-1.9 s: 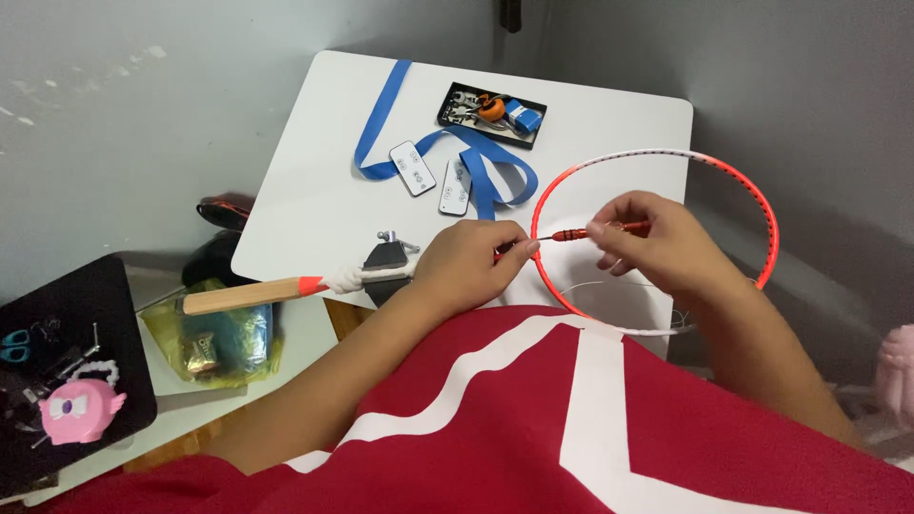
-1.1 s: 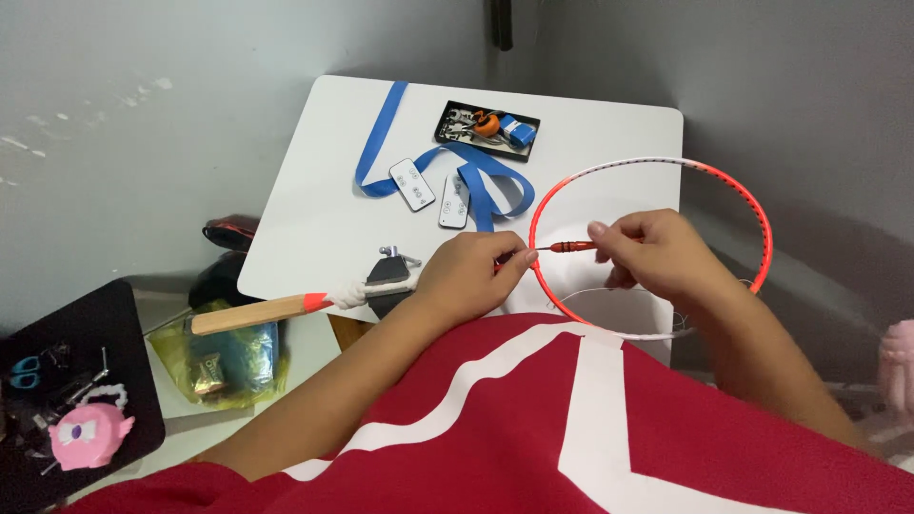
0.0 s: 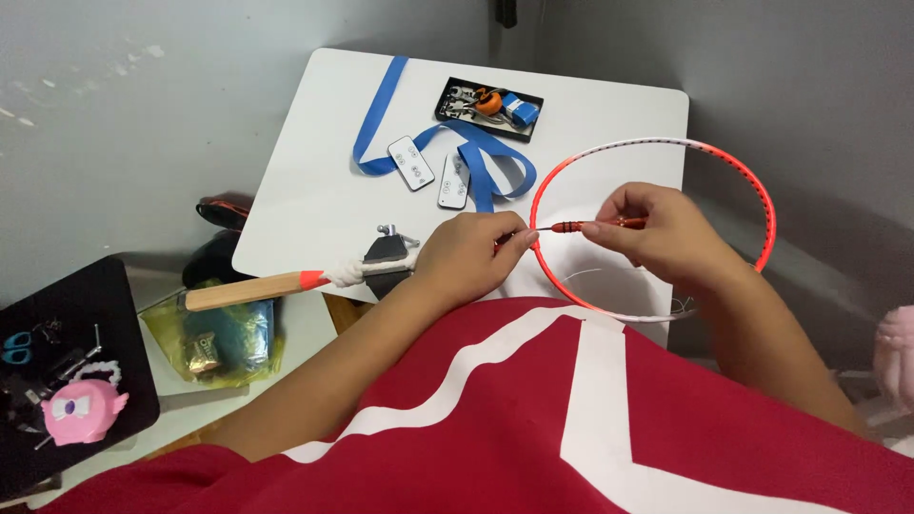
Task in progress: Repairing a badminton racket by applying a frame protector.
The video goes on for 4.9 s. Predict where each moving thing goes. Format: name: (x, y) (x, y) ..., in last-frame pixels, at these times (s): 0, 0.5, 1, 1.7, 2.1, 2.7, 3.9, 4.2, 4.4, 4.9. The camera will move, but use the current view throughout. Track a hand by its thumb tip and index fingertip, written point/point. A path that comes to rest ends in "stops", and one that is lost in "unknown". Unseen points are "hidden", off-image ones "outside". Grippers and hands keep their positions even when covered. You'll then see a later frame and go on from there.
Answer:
red precision screwdriver: (583, 226) (584, 225) (586, 223) (587, 222) (607, 227) (599, 231) (599, 226) (601, 225) (599, 224) (535, 204)
left hand: (533, 235)/(525, 245) (535, 232)/(525, 243) (534, 233)/(528, 242) (535, 234)/(525, 243) (537, 232)/(527, 241) (538, 234)/(527, 245) (540, 233)/(529, 246) (540, 234)/(530, 244) (536, 232)/(524, 242) (439, 261)/(433, 251)
right hand: (585, 221)/(597, 224) (596, 212)/(607, 239) (585, 225)/(600, 224) (600, 218)/(601, 219) (628, 212)/(625, 218) (618, 212)/(616, 219) (620, 207)/(609, 203) (618, 203)/(608, 205) (620, 206)/(606, 201) (561, 206)/(548, 194)

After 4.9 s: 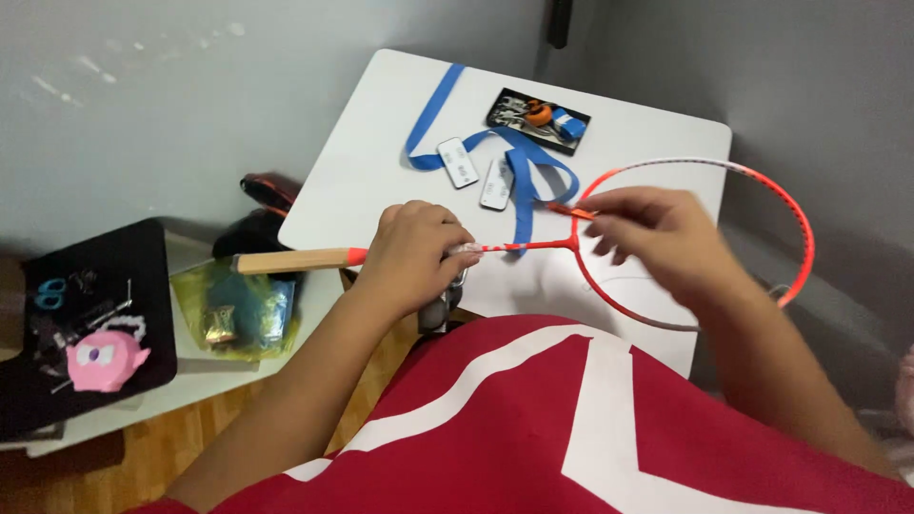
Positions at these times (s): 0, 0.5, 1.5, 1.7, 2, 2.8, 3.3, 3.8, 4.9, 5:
orange and white badminton racket: (571, 244) (472, 235) (477, 222) (473, 226) (475, 227) (444, 205) (442, 204) (446, 202) (450, 207) (455, 206)
red precision screwdriver: (577, 213) (461, 218) (336, 228) (339, 230) (338, 235) (339, 234) (347, 236) (350, 235) (343, 240) (342, 239)
left hand: (475, 257)/(469, 247) (406, 240)/(399, 217) (336, 243)/(299, 239) (334, 245)/(297, 240) (329, 250)/(329, 249) (304, 251)/(316, 258) (308, 252)/(313, 256) (319, 253)/(314, 256) stops
right hand: (603, 217)/(590, 204) (464, 220)/(456, 209) (342, 222)/(338, 214) (345, 228)/(343, 222) (346, 231)/(351, 233) (348, 222)/(352, 221) (350, 234)/(356, 232) (354, 230)/(358, 235) (347, 234)/(351, 235) (343, 232)/(350, 236)

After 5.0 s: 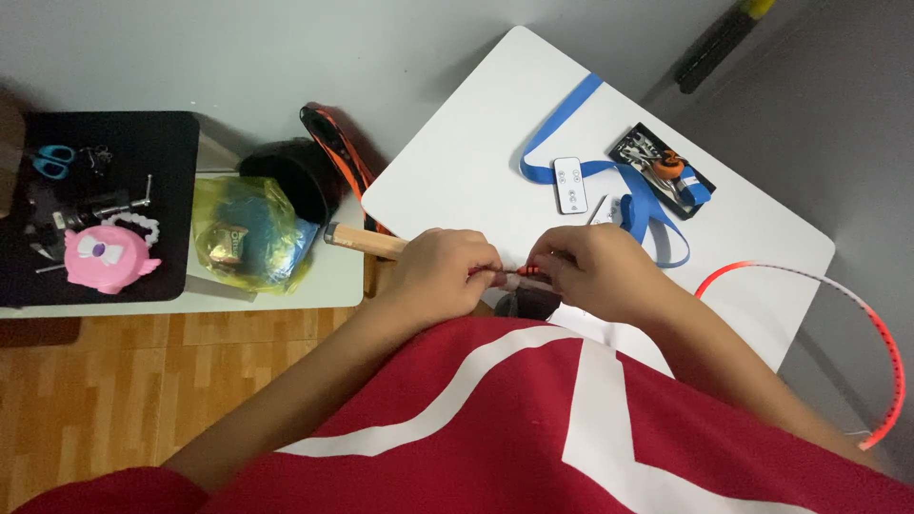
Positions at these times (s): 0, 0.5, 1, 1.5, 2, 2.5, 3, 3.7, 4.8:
orange and white badminton racket: (700, 291) (699, 293) (700, 296) (699, 295) (699, 295) (699, 291) (691, 316) (689, 315) (685, 329)
red precision screwdriver: (531, 270) (535, 271) (524, 273) (523, 271) (522, 272) (521, 270) (589, 234) (674, 188) (667, 187)
right hand: (542, 265)/(536, 268) (542, 260)/(534, 263) (529, 277)/(537, 277) (526, 278)/(540, 277) (527, 281)/(543, 279) (524, 277)/(540, 278) (518, 274)/(534, 275) (664, 213)/(673, 194) (667, 188)/(677, 170)

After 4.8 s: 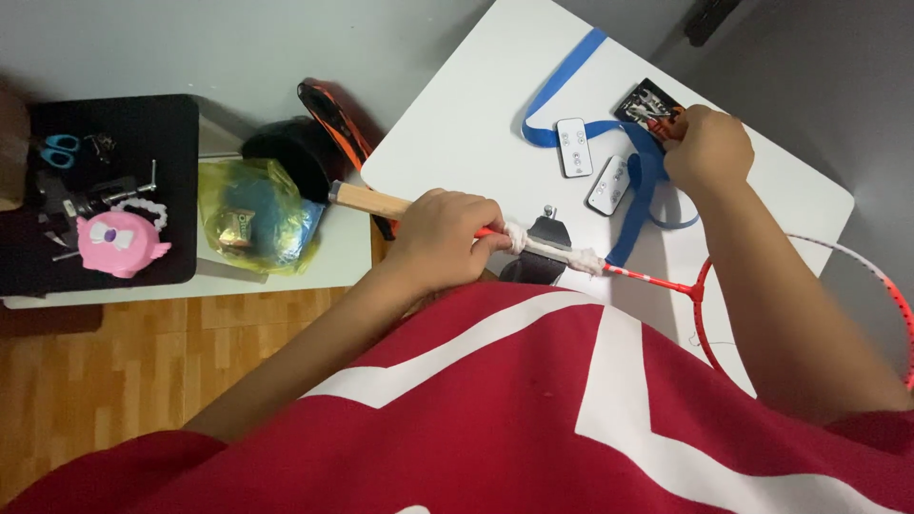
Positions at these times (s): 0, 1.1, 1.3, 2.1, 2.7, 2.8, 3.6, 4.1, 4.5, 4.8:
orange and white badminton racket: (694, 291) (698, 298) (696, 301) (717, 242) (652, 270) (667, 271) (702, 269) (705, 278) stops
small tool with round orange head: (676, 126) (692, 118) (742, 132) (666, 289) (704, 274) (708, 267) (757, 199) (803, 192) (852, 209) (840, 192)
left hand: (510, 243)/(492, 240) (511, 248)/(494, 243) (511, 247)/(493, 244) (610, 276)/(594, 281) (613, 272)/(592, 276) (614, 272)/(597, 277) (611, 273)/(589, 282) (617, 278)/(596, 285) (613, 285)/(583, 289) (612, 281)/(586, 287)
right hand: (672, 150)/(682, 130) (702, 115)/(705, 103) (763, 127)/(765, 126) (647, 277)/(644, 274) (685, 257)/(685, 254) (693, 252)/(694, 252) (757, 185)/(751, 195) (809, 175)/(812, 181) (865, 206)/(863, 201) (851, 191)/(828, 202)

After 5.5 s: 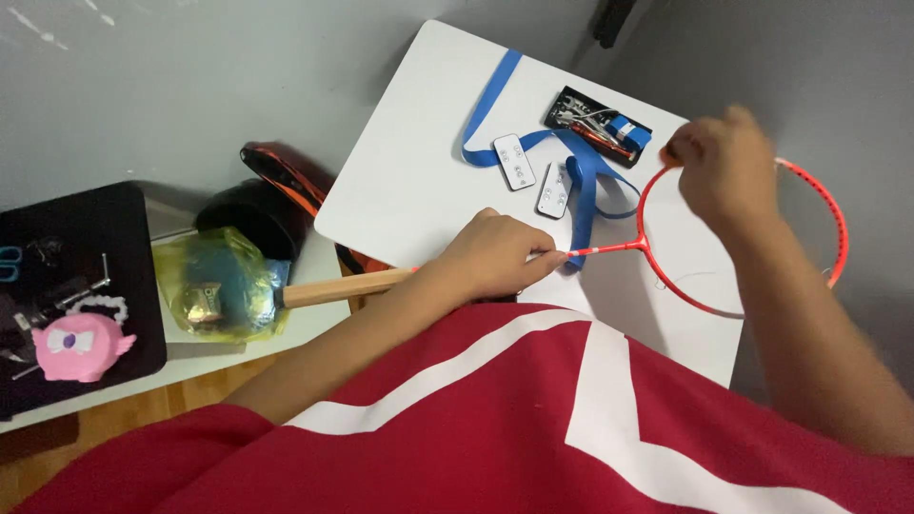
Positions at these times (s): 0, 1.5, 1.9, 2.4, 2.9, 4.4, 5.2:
small tool with round orange head: (670, 156) (674, 166) (758, 157) (770, 170) (774, 158) (692, 154) (754, 149)
right hand: (677, 143)/(678, 149) (690, 159)/(683, 161) (782, 162)/(772, 168) (806, 177)/(804, 172) (796, 156)/(781, 167) (714, 142)/(715, 143) (781, 126)/(773, 129)

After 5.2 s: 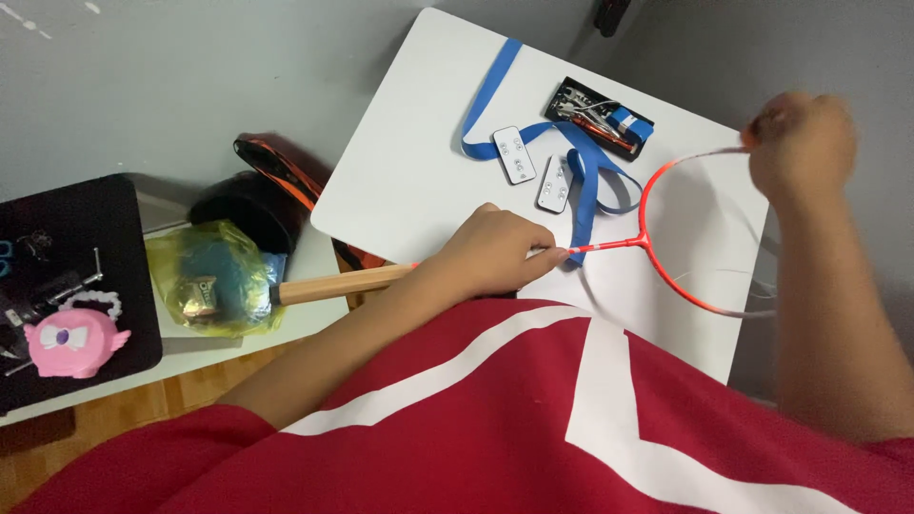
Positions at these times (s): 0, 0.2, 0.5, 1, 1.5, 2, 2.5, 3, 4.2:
orange and white badminton racket: (641, 241) (643, 244) (638, 247) (639, 224) (613, 206) (611, 202) (610, 198) stops
small tool with round orange head: (751, 137) (774, 140) (889, 174) (822, 260) (781, 179) (792, 152) (814, 166) (766, 147) (718, 206)
left hand: (564, 258)/(540, 268) (567, 259)/(540, 271) (564, 262)/(540, 269) (568, 248)/(538, 266) (574, 240)/(540, 261) (571, 241)/(541, 262) stops
right hand: (778, 113)/(771, 116) (798, 124)/(791, 124) (872, 199)/(869, 193) (869, 267)/(868, 261) (838, 164)/(835, 168) (819, 147)/(817, 142) (822, 163)/(822, 155) (810, 136)/(806, 133) (728, 203)/(725, 200)

